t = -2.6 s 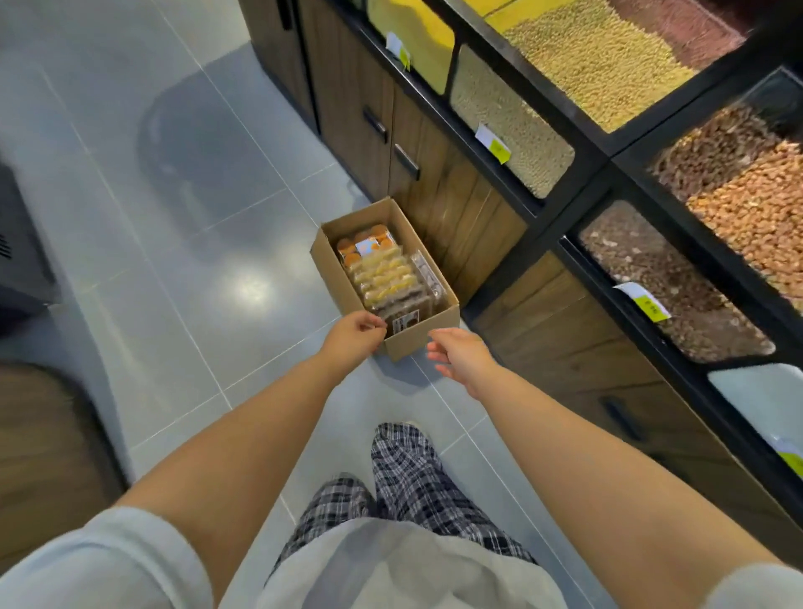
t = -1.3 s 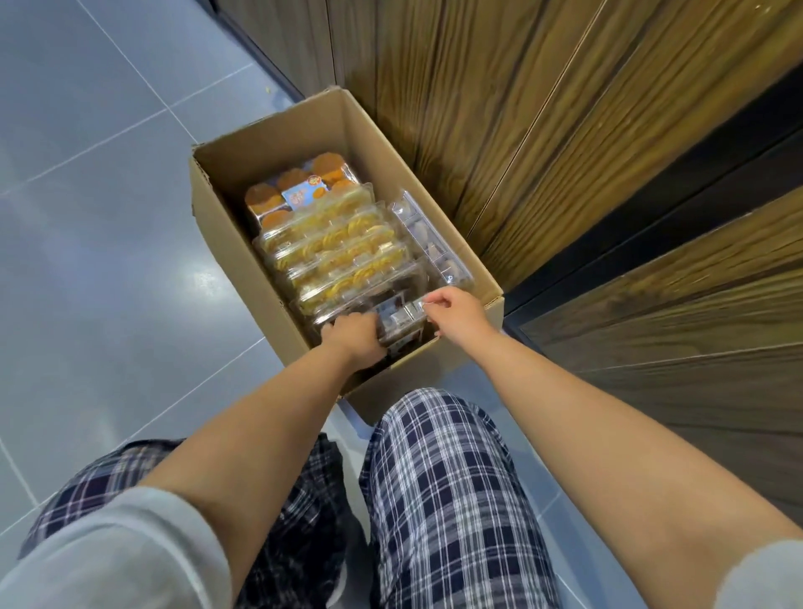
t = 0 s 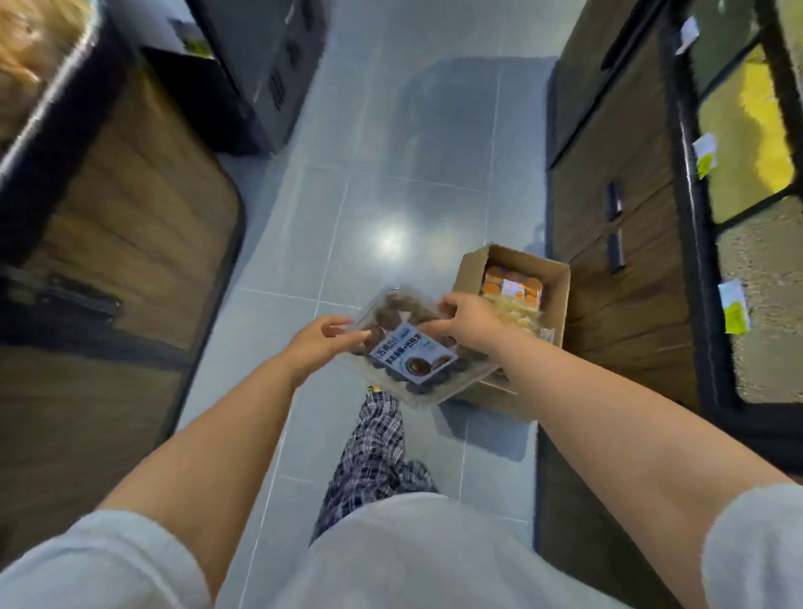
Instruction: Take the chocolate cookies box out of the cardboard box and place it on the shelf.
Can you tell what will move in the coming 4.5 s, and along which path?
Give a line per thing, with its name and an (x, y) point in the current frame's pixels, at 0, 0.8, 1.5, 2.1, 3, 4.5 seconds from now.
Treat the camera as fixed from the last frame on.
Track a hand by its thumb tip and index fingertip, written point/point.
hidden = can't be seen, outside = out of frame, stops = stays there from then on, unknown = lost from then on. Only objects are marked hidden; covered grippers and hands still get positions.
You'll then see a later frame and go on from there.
clear box of chocolate cookies with blue label: (412, 349) outside hidden hidden hidden hidden
left hand: (370, 337)/(353, 324) outside unknown
right hand: (418, 328)/(435, 318) outside outside unknown

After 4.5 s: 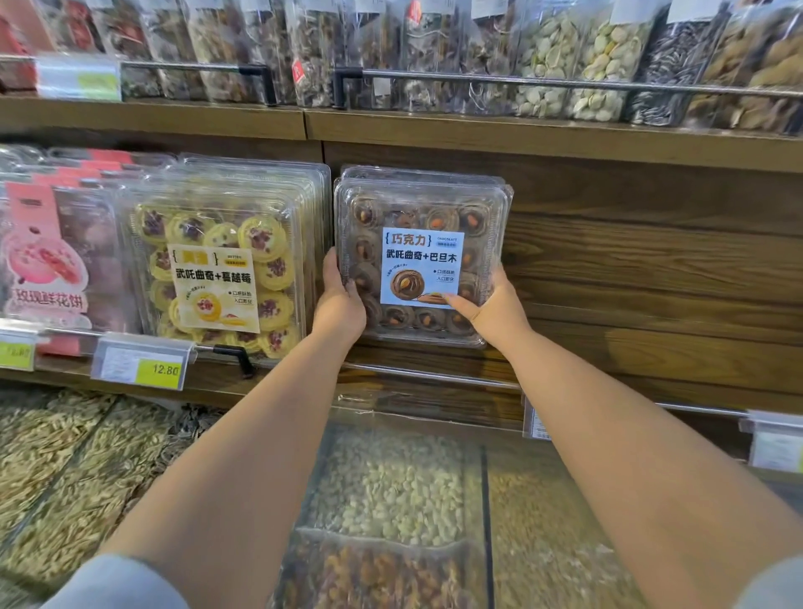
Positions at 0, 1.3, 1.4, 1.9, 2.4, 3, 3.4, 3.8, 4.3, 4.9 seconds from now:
clear box of chocolate cookies with blue label: (420, 257) (510, 549) stops
left hand: (349, 283)/(327, 247) outside outside unknown
right hand: (443, 295)/(481, 253) outside outside unknown

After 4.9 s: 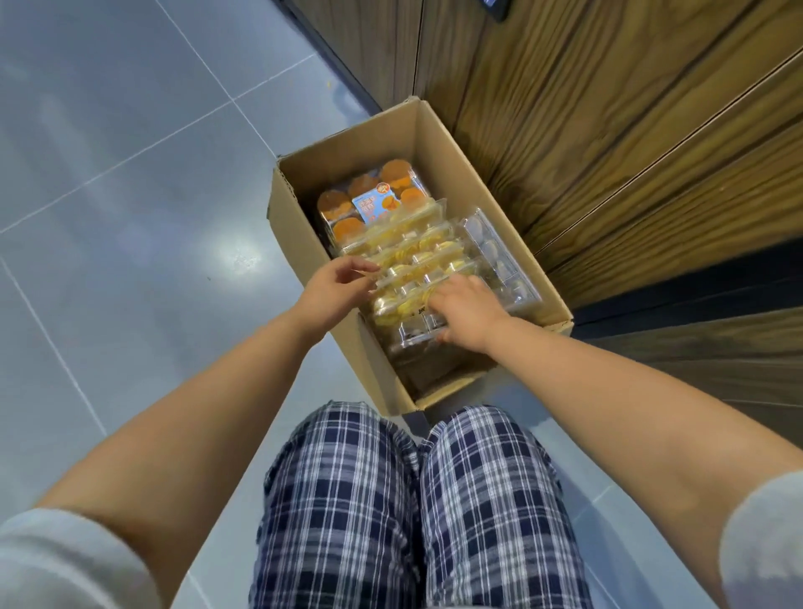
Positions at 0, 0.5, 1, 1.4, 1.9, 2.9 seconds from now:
clear box of chocolate cookies with blue label: (429, 331) (438, 347) hidden hidden hidden hidden
right hand: (434, 332)/(433, 310) (386, 299)/(470, 171) unknown

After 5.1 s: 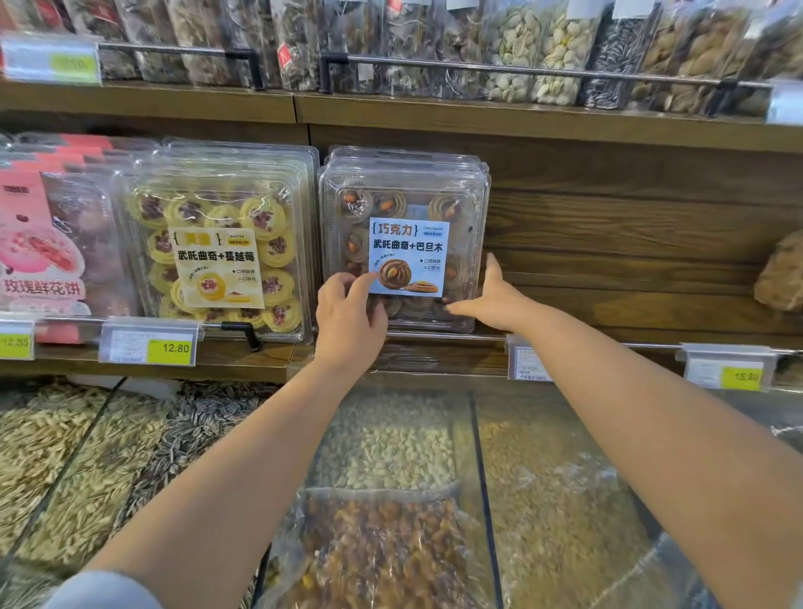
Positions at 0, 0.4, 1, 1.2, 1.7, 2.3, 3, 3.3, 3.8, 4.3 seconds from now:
left hand: (376, 301)/(368, 268) (401, 342)/(405, 317) outside unknown
right hand: (446, 309)/(490, 253) (546, 336)/(537, 317) outside unknown

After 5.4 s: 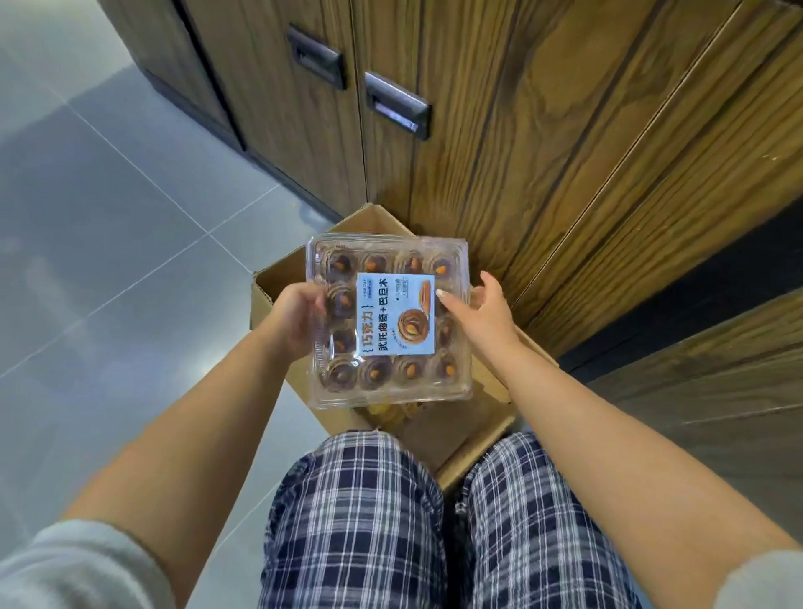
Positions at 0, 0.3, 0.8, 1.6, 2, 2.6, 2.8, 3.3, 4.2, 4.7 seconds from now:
clear box of chocolate cookies with blue label: (390, 319) (388, 340) (362, 296) hidden hidden hidden hidden hidden hidden hidden
left hand: (332, 313)/(358, 300) (364, 310)/(380, 301) (248, 241)/(250, 259) unknown
right hand: (439, 294)/(483, 273) (400, 302)/(410, 294) (396, 218)/(413, 244) unknown

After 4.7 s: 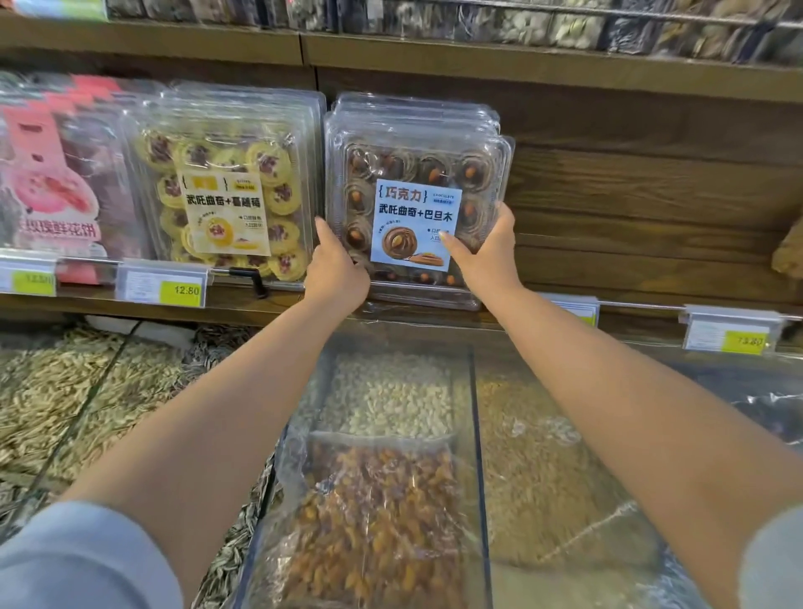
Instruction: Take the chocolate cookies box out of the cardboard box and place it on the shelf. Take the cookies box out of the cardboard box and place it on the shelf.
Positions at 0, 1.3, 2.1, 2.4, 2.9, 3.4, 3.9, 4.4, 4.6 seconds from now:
clear box of chocolate cookies with blue label: (418, 213) (412, 243) hidden hidden hidden hidden hidden hidden hidden
left hand: (357, 267)/(310, 213) (561, 541)/(577, 543) unknown
right hand: (442, 237)/(493, 205) (650, 590)/(648, 579) unknown

